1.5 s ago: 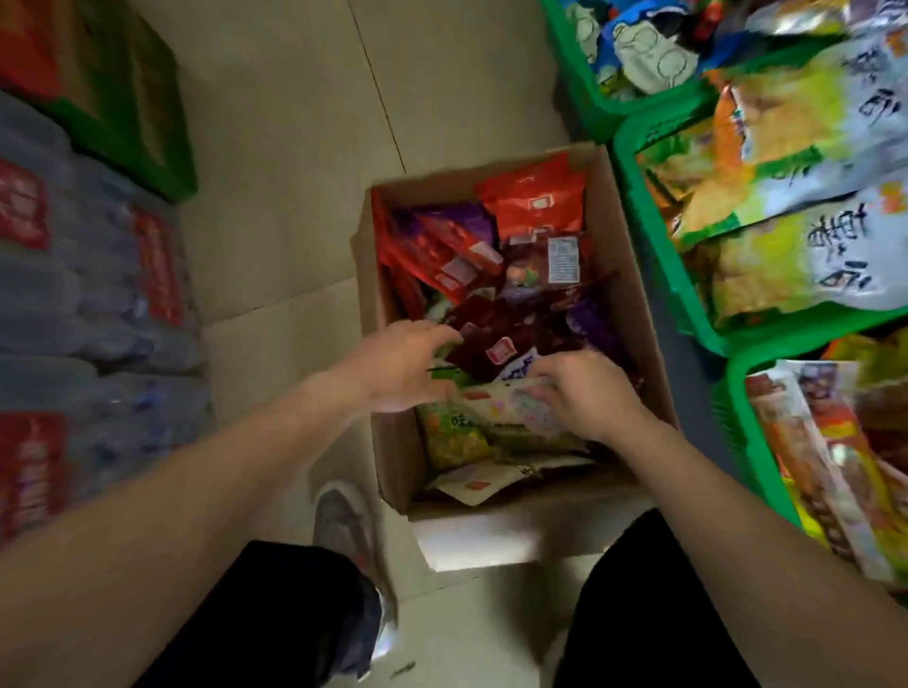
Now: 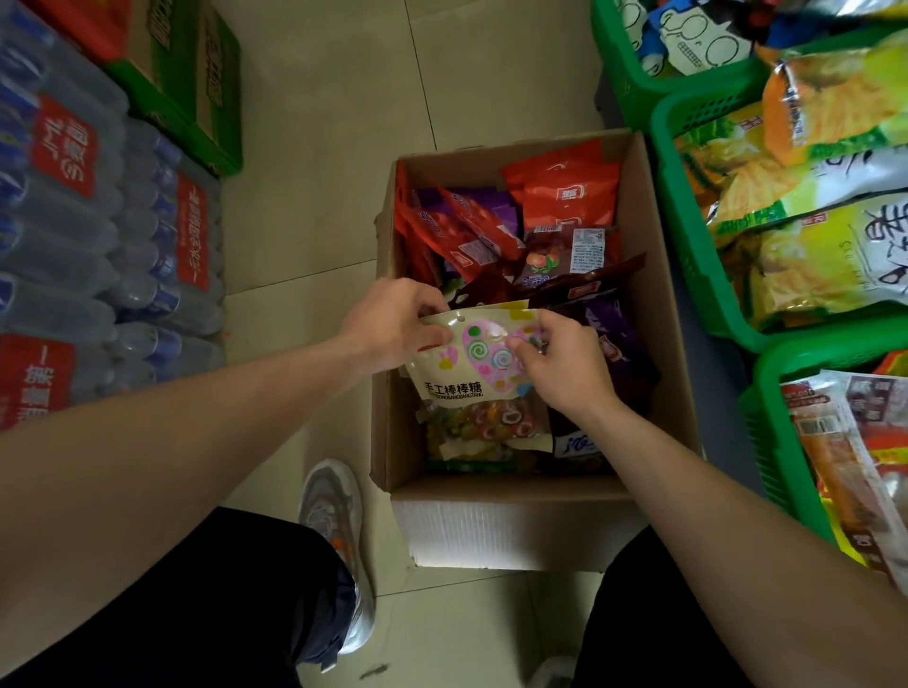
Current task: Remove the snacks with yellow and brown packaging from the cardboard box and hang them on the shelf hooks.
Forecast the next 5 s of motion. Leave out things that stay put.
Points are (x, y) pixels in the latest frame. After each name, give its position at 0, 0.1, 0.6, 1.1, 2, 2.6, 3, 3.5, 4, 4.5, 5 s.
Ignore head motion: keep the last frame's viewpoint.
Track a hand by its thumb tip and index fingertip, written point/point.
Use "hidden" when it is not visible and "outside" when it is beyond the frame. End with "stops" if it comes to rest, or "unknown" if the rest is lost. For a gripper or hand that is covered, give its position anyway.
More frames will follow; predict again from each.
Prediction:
yellow lollipop bag: (480, 380) (479, 381) (448, 329) (420, 248) hidden hidden hidden hidden hidden hidden hidden
brown snack bag: (523, 324) (523, 324) (523, 324) (561, 256) hidden hidden hidden hidden hidden hidden hidden
left hand: (453, 333)/(452, 324) (449, 331)/(451, 328) (408, 278)/(419, 277) (378, 210)/(388, 209) unknown
right hand: (513, 334)/(510, 325) (509, 337)/(511, 330) (594, 303)/(595, 253) (601, 230)/(599, 223) unknown

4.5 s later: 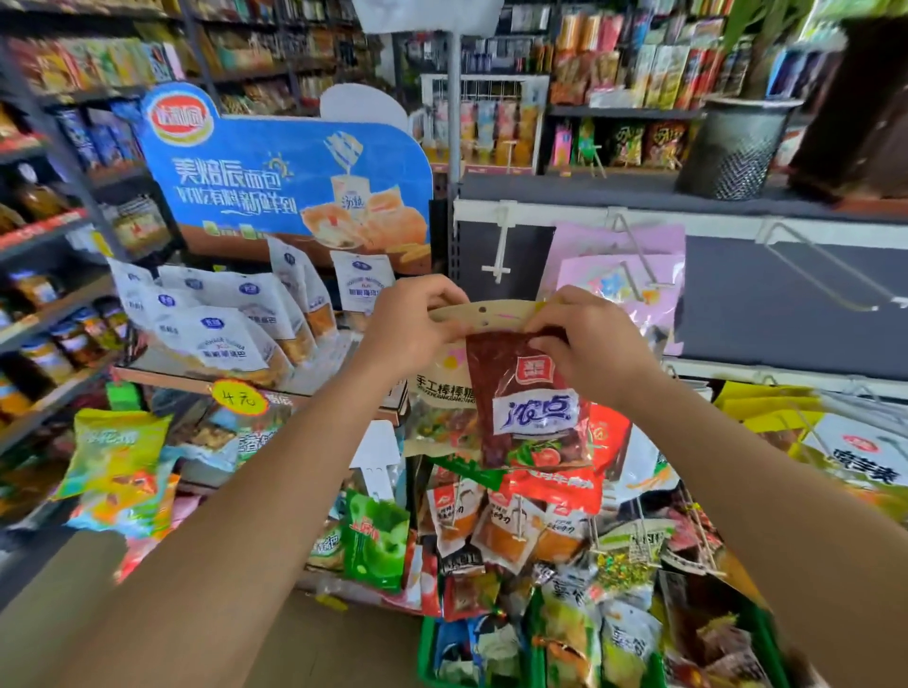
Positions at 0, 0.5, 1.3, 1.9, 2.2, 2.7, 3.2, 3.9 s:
yellow lollipop bag: (447, 390) (446, 378) (491, 357) (488, 357) (484, 345) (450, 365) (498, 353) (498, 325)
brown snack bag: (531, 403) (530, 391) (558, 422) (572, 439) (579, 449) (573, 454) (587, 455) (607, 453)
left hand: (472, 327)/(469, 311) (465, 306)/(469, 311) (481, 286)/(482, 278) (481, 283)/(471, 274) (474, 276)/(460, 269) (428, 287)/(425, 284) (480, 275)/(472, 272) (480, 257)/(476, 250)
right hand: (536, 339)/(526, 331) (539, 324)/(528, 320) (576, 376)/(567, 366) (582, 394)/(574, 392) (589, 403)/(581, 406) (580, 403)/(571, 403) (593, 402)/(585, 401) (617, 403)/(606, 400)

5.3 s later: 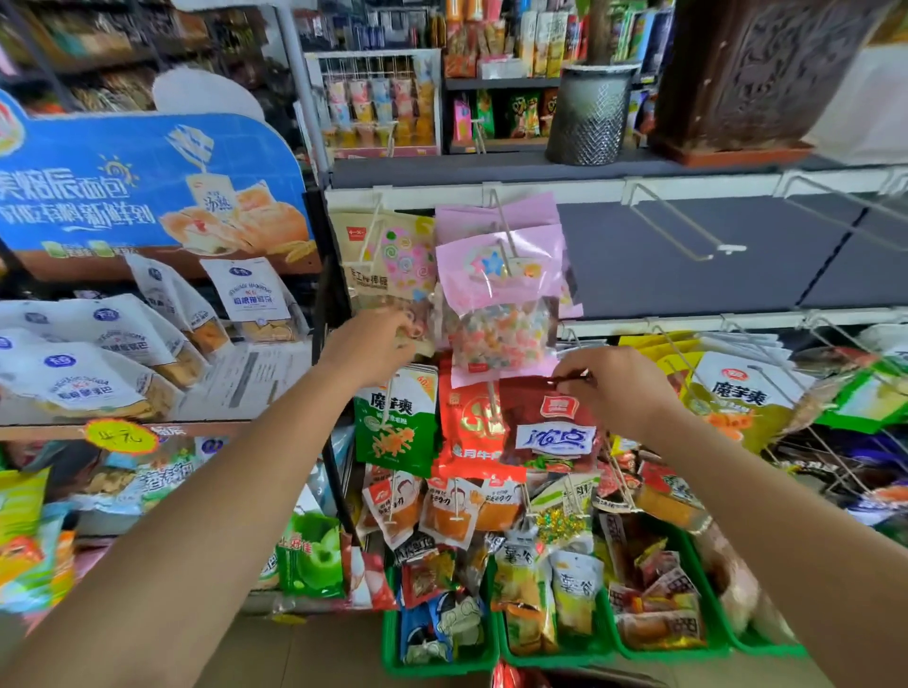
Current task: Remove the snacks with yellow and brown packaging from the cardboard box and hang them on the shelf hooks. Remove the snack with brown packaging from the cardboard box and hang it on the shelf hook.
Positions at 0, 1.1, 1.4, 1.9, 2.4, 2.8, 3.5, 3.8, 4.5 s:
brown snack bag: (552, 430) (696, 329) (682, 304) (655, 295) (642, 259) (638, 267) (638, 267) hidden hidden
left hand: (418, 345)/(413, 327) (678, 291)/(676, 293) (679, 267)/(677, 271) (651, 248)/(645, 262) (640, 247)/(614, 235) (677, 393)/(642, 363) (581, 659)/(541, 618) outside outside
right hand: (563, 382)/(554, 377) (822, 353)/(815, 333) (819, 379)/(807, 375) (792, 382)/(776, 378) (780, 387)/(770, 383) (787, 409)/(773, 401) (679, 568)/(656, 533) (659, 637)/(636, 608) outside

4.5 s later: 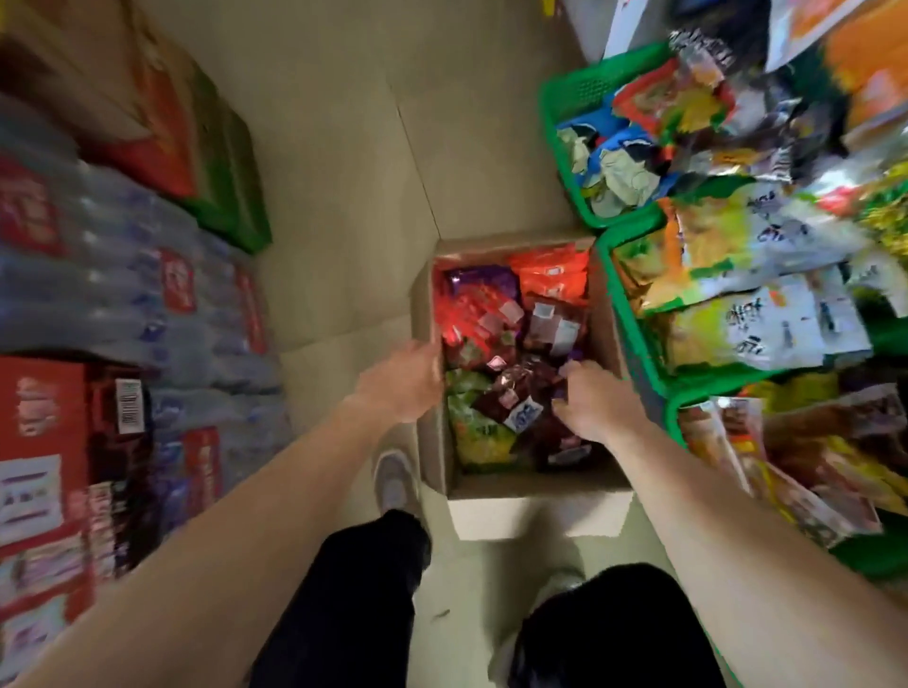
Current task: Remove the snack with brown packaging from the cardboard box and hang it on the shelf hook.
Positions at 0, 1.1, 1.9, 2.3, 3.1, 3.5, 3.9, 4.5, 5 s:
brown snack bag: (553, 326) (553, 326) (553, 326) (553, 326) (553, 326) (548, 328) (539, 345) (538, 368) (532, 380)
brown snack bag: (565, 451) (565, 451) (565, 451) (565, 447) (530, 411) (501, 399) (488, 388) stops
brown snack bag: (518, 406) (513, 405) (490, 399) (489, 396) (492, 407) hidden hidden hidden hidden
left hand: (448, 379)/(441, 355) (498, 376)/(495, 345) (484, 374)/(489, 364) (479, 372)/(483, 367) (511, 382)/(506, 374) (470, 370)/(476, 363) (447, 361)/(454, 353) stops
right hand: (551, 400)/(563, 377) (524, 366)/(522, 346) (559, 436)/(554, 414) (563, 418)/(556, 417) (517, 365)/(518, 362) (555, 338)/(553, 327) (540, 355)/(548, 313) (553, 399)/(545, 371) (544, 390)/(543, 334)

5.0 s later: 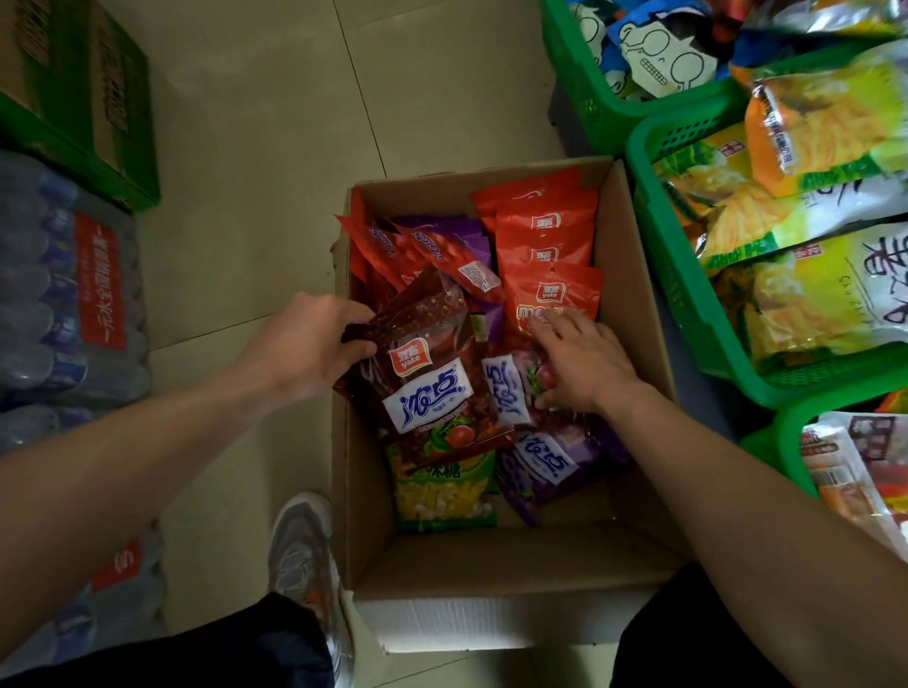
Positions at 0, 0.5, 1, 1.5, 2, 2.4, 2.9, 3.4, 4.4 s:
brown snack bag: (516, 387) (530, 395) (542, 335) hidden hidden hidden hidden hidden hidden
left hand: (373, 340)/(381, 322) (372, 342)/(382, 325) (393, 330)/(407, 333) unknown
right hand: (534, 401)/(532, 314) (533, 389)/(541, 355) (563, 369)/(585, 347) unknown

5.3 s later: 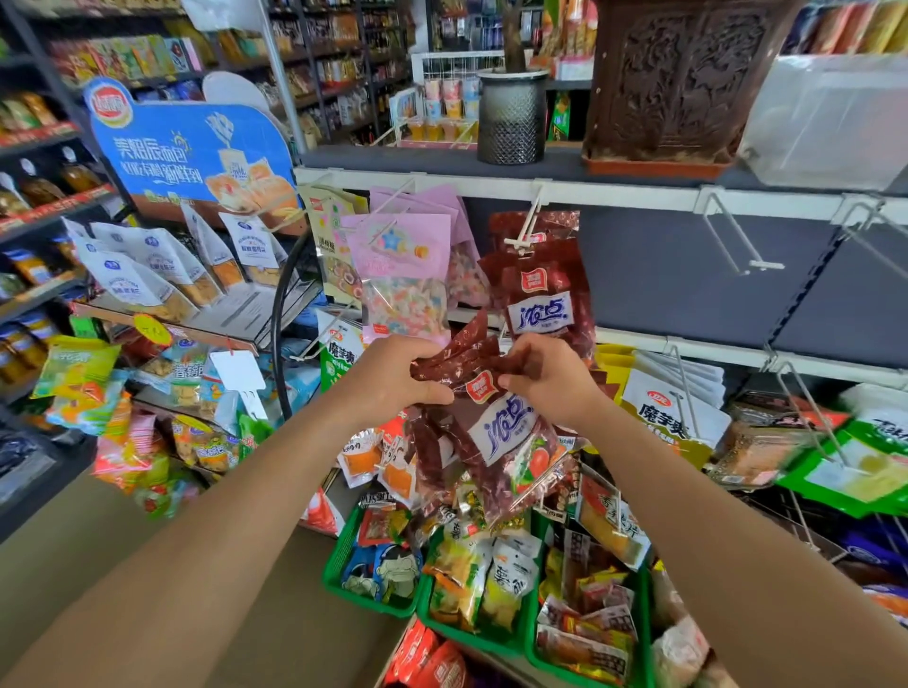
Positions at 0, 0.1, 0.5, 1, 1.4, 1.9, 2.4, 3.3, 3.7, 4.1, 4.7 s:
brown snack bag: (499, 423) (506, 427) (532, 426) (528, 314) (510, 297) (504, 295) (500, 304) (501, 292) (495, 269) stops
brown snack bag: (437, 447) (438, 450) (444, 441) (412, 430) (410, 426) (410, 427) (407, 430) (410, 425) (422, 410) (450, 408) (541, 351)
left hand: (456, 395)/(446, 368) (456, 399)/(444, 373) (443, 394)/(430, 355) (405, 374)/(406, 352) (407, 374)/(411, 357) (404, 374)/(403, 364) (402, 376)/(398, 380) (406, 372)/(405, 358) (419, 353)/(423, 348) (438, 350)/(428, 342) (416, 350)/(422, 336)
right hand: (501, 383)/(511, 372) (504, 384)/(512, 372) (538, 375)/(536, 354) (556, 277)/(561, 282) (549, 267)/(553, 276) (550, 263)/(550, 273) (554, 259)/(552, 272) (557, 256)/(564, 286) (517, 325)/(532, 315) (477, 367)/(495, 359) (570, 300)/(574, 304)

